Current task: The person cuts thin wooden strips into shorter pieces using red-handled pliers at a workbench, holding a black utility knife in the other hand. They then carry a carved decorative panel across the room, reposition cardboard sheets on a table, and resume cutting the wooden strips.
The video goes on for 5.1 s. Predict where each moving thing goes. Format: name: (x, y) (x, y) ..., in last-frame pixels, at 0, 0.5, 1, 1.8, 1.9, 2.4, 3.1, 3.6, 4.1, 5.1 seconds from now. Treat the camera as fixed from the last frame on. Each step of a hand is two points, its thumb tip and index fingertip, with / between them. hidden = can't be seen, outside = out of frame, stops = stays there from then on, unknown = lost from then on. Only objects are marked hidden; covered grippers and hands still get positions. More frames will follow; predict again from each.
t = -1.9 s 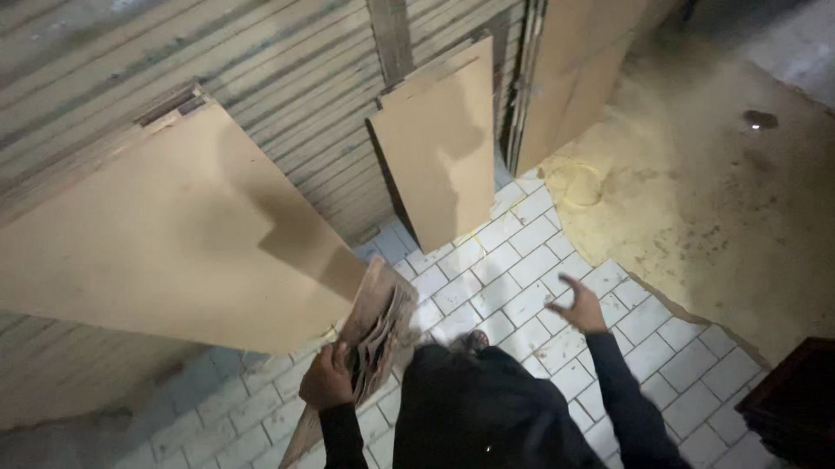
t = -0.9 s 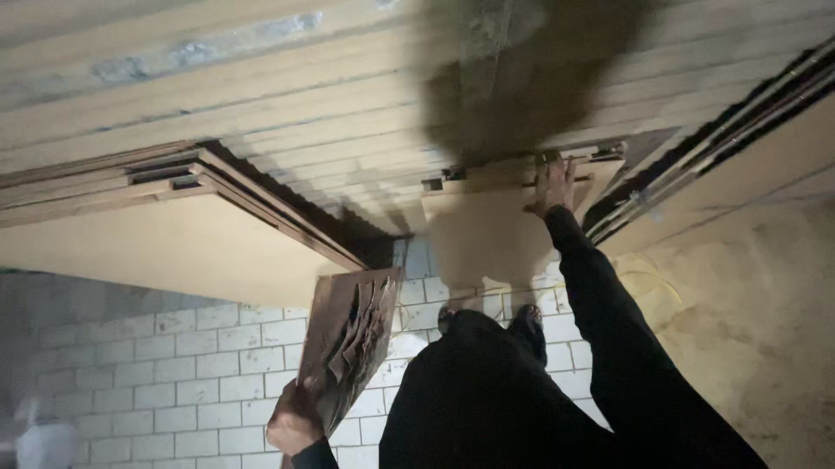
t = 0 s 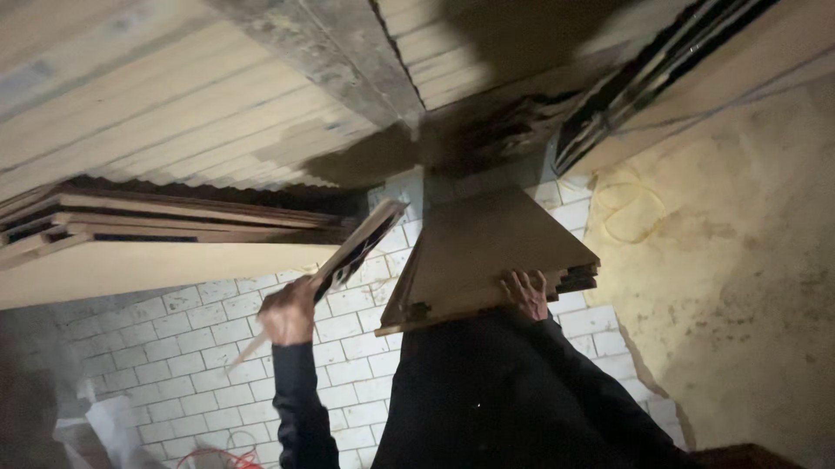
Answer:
carved decorative wooden panel: (343, 263) (439, 188) (518, 129) (520, 110) (515, 114) (481, 94) hidden hidden hidden hidden
stack of narrow brown boards: (485, 263) (481, 262) (498, 237) (509, 209) (505, 210) (451, 174) (424, 206) hidden hidden hidden
left hand: (311, 279)/(307, 280) (440, 173)/(432, 173) (542, 94)/(520, 91) (544, 72)/(528, 66) (520, 82)/(507, 68) (316, 307)/(301, 300) (440, 424)/(432, 427) outside outside outside
right hand: (501, 293)/(497, 275) (493, 289)/(481, 266) (483, 277)/(474, 250) (475, 239)/(471, 206) (470, 233)/(467, 198) (459, 152)/(451, 115) (431, 286)/(395, 263) (357, 354)/(330, 337) outside/(257, 456) outside

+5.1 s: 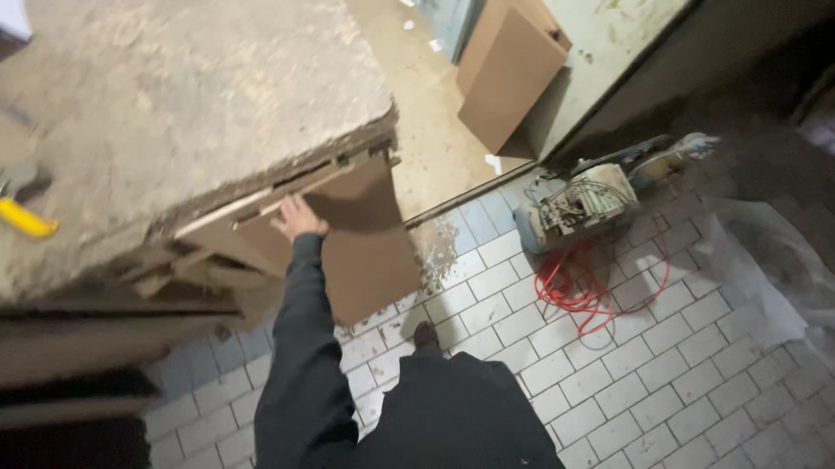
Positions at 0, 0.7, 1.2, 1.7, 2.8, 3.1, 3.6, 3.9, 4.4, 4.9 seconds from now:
brown board with blue marks: (350, 238) (341, 245) (348, 265) (397, 283) (357, 71) (327, 84) (258, 34) outside (215, 15) outside
left hand: (329, 216)/(292, 179) (323, 221)/(305, 199) (316, 225)/(313, 222) (393, 268)/(390, 263) (323, 189)/(313, 198) (337, 222)/(333, 226) (300, 146)/(301, 157) (266, 80)/(260, 97) (255, 60)/(244, 89) outside
right hand: (554, 435)/(583, 427) (541, 334)/(563, 329) (568, 224)/(584, 216) (548, 265)/(557, 254) (460, 35)/(439, 43) outside outside outside outside outside

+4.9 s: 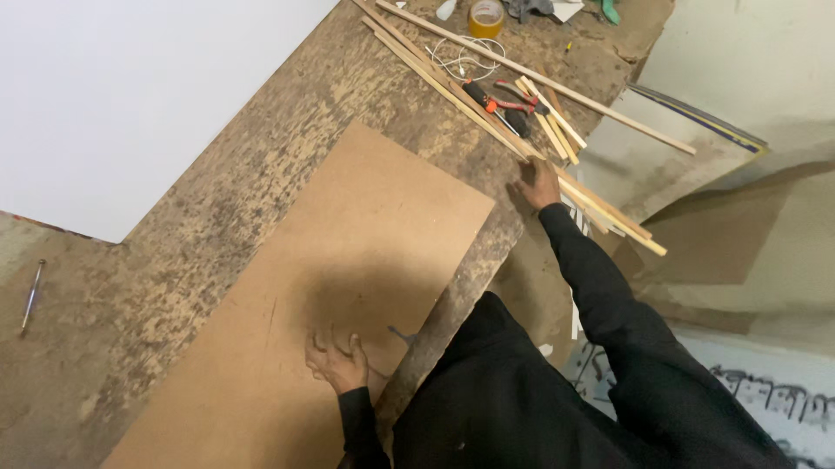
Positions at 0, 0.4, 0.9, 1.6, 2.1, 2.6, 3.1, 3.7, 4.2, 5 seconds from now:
red-handled pliers: (522, 100) (522, 100) (522, 100) (526, 91) (529, 91) (467, 250) (393, 279) (384, 277) stops
black ribbed-handle utility knife: (517, 122) (517, 122) (517, 122) (529, 111) (539, 106) (479, 266) (441, 249) (444, 259) (438, 260) (432, 238)
left hand: (354, 329)/(325, 317) (378, 348)/(352, 343) (403, 326)/(373, 326) (409, 334)/(378, 328) (425, 315)/(392, 302) (475, 281)/(458, 245) (397, 296)/(375, 287) (393, 283)/(372, 276) stops
right hand: (506, 173)/(522, 141) (507, 137)/(506, 102) (503, 140)/(499, 101) (527, 126)/(529, 102) (540, 115)/(538, 95) (492, 275)/(464, 270) (438, 268)/(433, 245) (434, 276)/(428, 247) (427, 275)/(425, 251) (423, 252)/(418, 226)

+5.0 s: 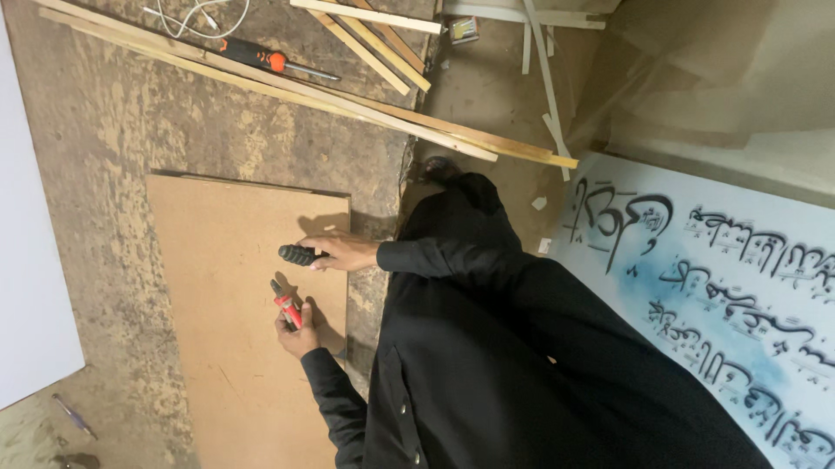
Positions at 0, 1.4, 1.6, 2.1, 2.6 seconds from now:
red-handled pliers: (287, 304) (313, 289) (313, 290) (315, 291) (296, 280)
black ribbed-handle utility knife: (301, 255) (326, 220) (326, 224) (337, 231) (339, 231)
left hand: (305, 292)/(284, 295) (330, 290)/(310, 298) (330, 292)/(310, 300) (333, 292)/(311, 301) (318, 304)/(285, 290)
right hand: (302, 272)/(286, 241) (343, 225)/(317, 219) (342, 231)/(319, 230) (353, 241)/(336, 229) (355, 239)/(348, 240)

